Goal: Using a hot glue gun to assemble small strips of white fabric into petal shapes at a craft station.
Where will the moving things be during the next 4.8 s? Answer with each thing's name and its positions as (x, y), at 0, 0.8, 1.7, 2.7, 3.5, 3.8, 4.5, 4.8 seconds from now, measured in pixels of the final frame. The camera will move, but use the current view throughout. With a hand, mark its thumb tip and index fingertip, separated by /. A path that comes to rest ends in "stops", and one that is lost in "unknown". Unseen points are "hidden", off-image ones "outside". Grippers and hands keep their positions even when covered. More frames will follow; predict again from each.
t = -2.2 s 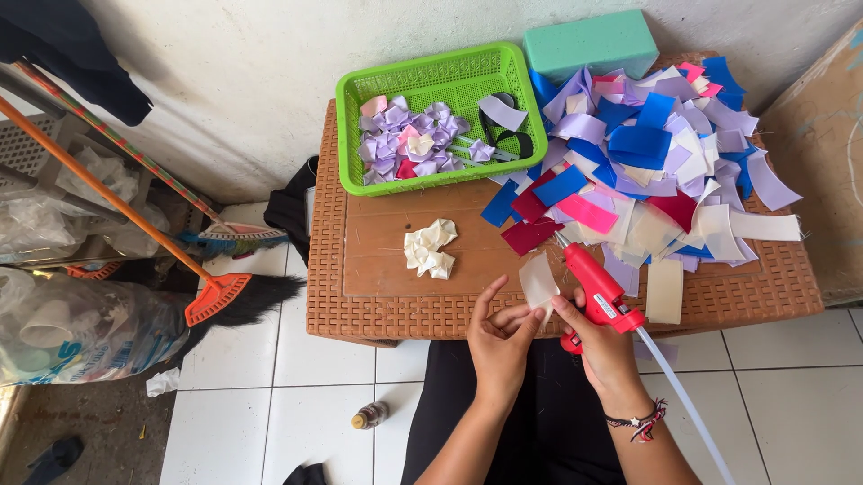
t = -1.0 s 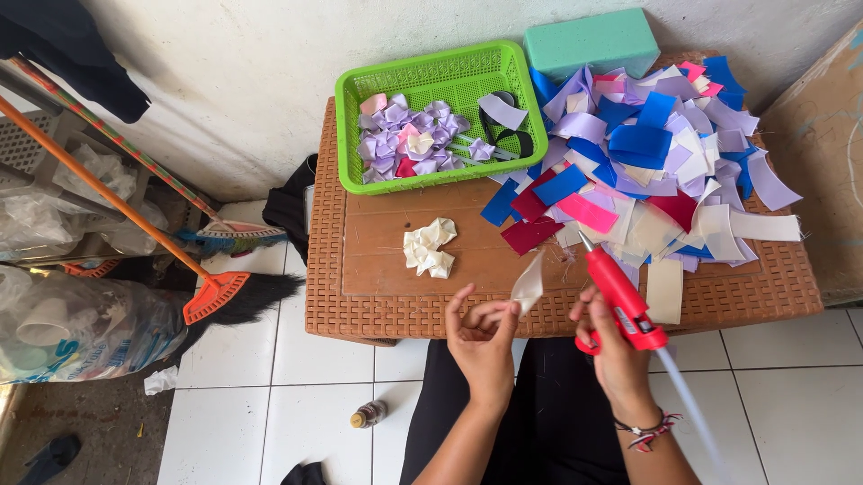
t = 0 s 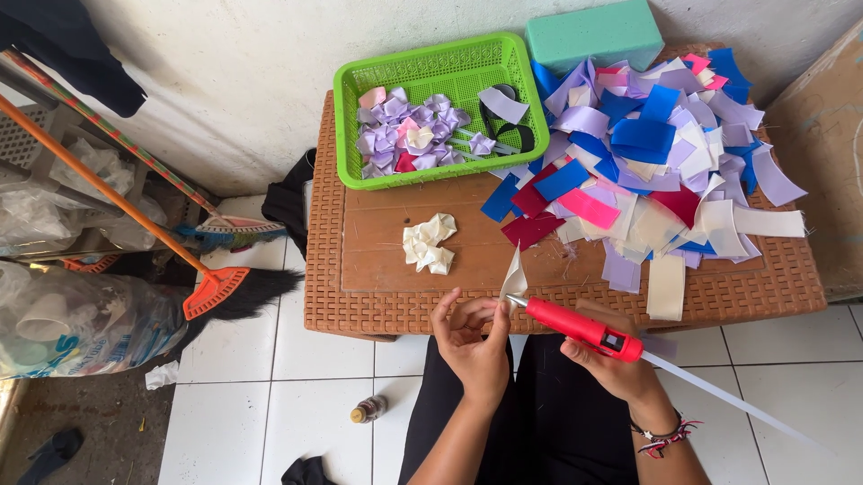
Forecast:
red hot glue gun: (580, 327) (582, 325) (583, 327) (585, 350) (585, 338) (586, 333) (594, 328) (595, 328)
white fabric strip: (514, 279) (515, 279) (516, 279) (538, 285) (532, 296) stops
left hand: (503, 305)/(462, 292) (505, 304)/(466, 293) (503, 306)/(468, 295) (528, 314)/(495, 300) (529, 317)/(509, 306) (540, 324)/(506, 301) (530, 323)/(502, 319) (535, 324)/(501, 316)
right hand: (561, 342)/(577, 348) (564, 347)/(585, 346) (562, 351)/(594, 352) (549, 328)/(563, 329) (543, 324)/(561, 317) (547, 319)/(564, 314) (542, 322)/(564, 315) (539, 322)/(566, 316)

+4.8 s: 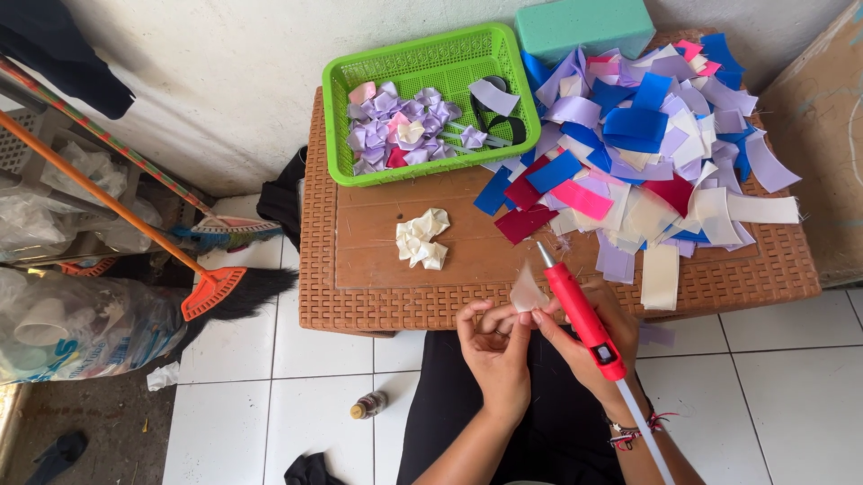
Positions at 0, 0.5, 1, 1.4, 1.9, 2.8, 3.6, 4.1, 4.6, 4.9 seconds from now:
red hot glue gun: (584, 319) (604, 304) (613, 297) (623, 298) (606, 299) (592, 308) (599, 310) stops
white fabric strip: (527, 290) (527, 294) (542, 295) (516, 302) (567, 344) (568, 373) (572, 371) (576, 368) (577, 375) (568, 360)
left hand: (526, 317)/(491, 310) (521, 315)/(488, 304) (531, 318)/(498, 307) (502, 306)/(481, 293) (558, 335)/(556, 308) (547, 347)/(544, 342) (550, 346)/(548, 340) (552, 347)/(552, 341) (555, 348)/(558, 348) (553, 348)/(546, 337)
right hand: (529, 315)/(555, 307) (534, 317)/(564, 288) (542, 315)/(570, 296) (557, 327)/(590, 308) (568, 322)/(585, 318) (559, 339)/(577, 332) (560, 338)/(579, 332) (563, 339)/(583, 332) stops

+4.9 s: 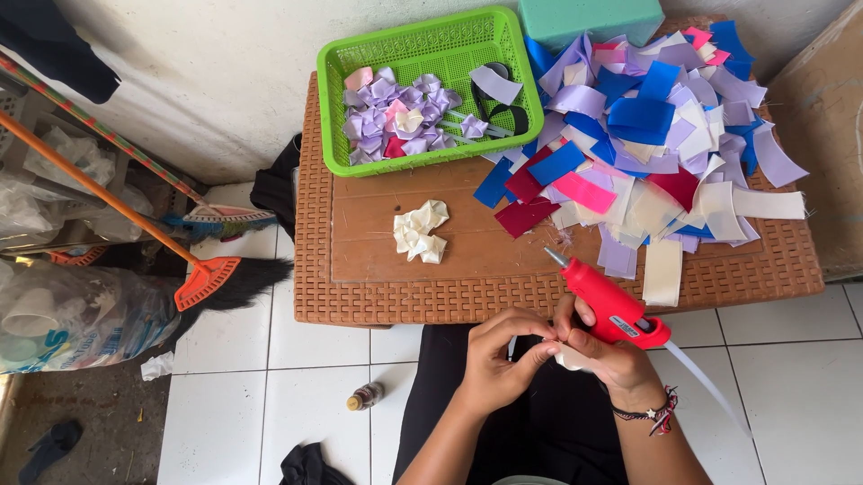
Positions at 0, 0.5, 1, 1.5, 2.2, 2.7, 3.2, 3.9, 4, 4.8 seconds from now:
red hot glue gun: (610, 304) (625, 296) (638, 292) (632, 293) (593, 355) (600, 322) (599, 306) (621, 297) (620, 297) (599, 317)
white fabric strip: (573, 358) (572, 369) (580, 375) (558, 320) (522, 311) (534, 309) (532, 314) (531, 295) (532, 295) (500, 289)
left hand: (558, 347)/(551, 335) (558, 354)/(559, 319) (568, 362)/(568, 335) (538, 327)/(509, 271) (516, 314)/(489, 270) (544, 336)/(509, 267) (537, 327)/(506, 267) (536, 316)/(504, 275) (536, 315)/(506, 275) (497, 301)/(465, 267)
right hand: (573, 335)/(588, 327) (568, 320)/(599, 312) (600, 332)/(617, 321) (576, 309)/(605, 307) (542, 337)/(557, 325) (548, 317)/(566, 310) (542, 312)/(559, 298) (552, 308)/(577, 298) (550, 309)/(572, 299) (598, 341)/(573, 332)

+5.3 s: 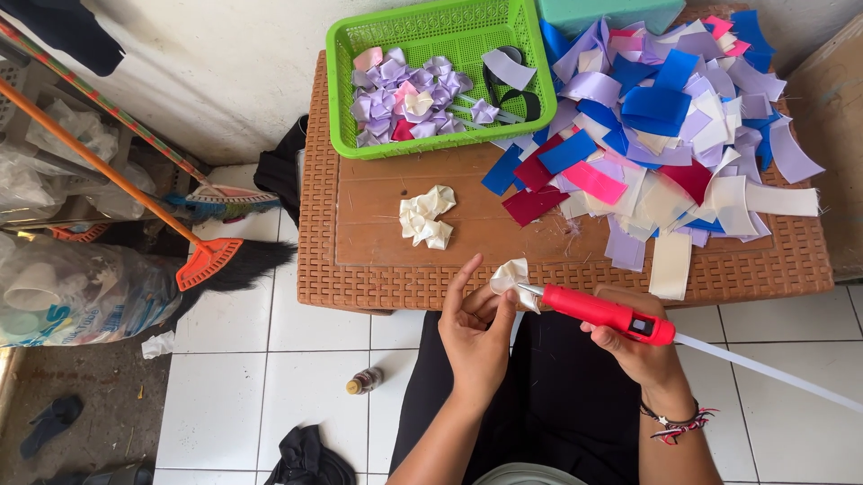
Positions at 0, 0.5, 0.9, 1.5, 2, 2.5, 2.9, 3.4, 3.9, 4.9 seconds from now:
red hot glue gun: (604, 314) (607, 315) (606, 315) (608, 317) (612, 319) (622, 325) (608, 334) (610, 337) (600, 312) (625, 285)
white fabric strip: (514, 282) (511, 280) (514, 282) (516, 285) (516, 285) (522, 287) (534, 293) (536, 293) stops
left hand: (512, 294)/(480, 258) (510, 293)/(479, 258) (513, 295)/(481, 259) (514, 297)/(481, 263) (514, 300)/(484, 270) (521, 300)/(480, 254) (532, 305)/(500, 261) (536, 306)/(507, 266) (540, 309)/(511, 270) (545, 313)/(500, 264)
right hand: (597, 333)/(581, 334) (596, 330)/(616, 339) (593, 332)/(616, 338) (596, 334)/(619, 340) (594, 339)/(623, 344) (564, 330)/(589, 320) (553, 322)/(575, 307) (551, 325)/(576, 312) (551, 304)/(568, 296) (554, 307)/(592, 296)

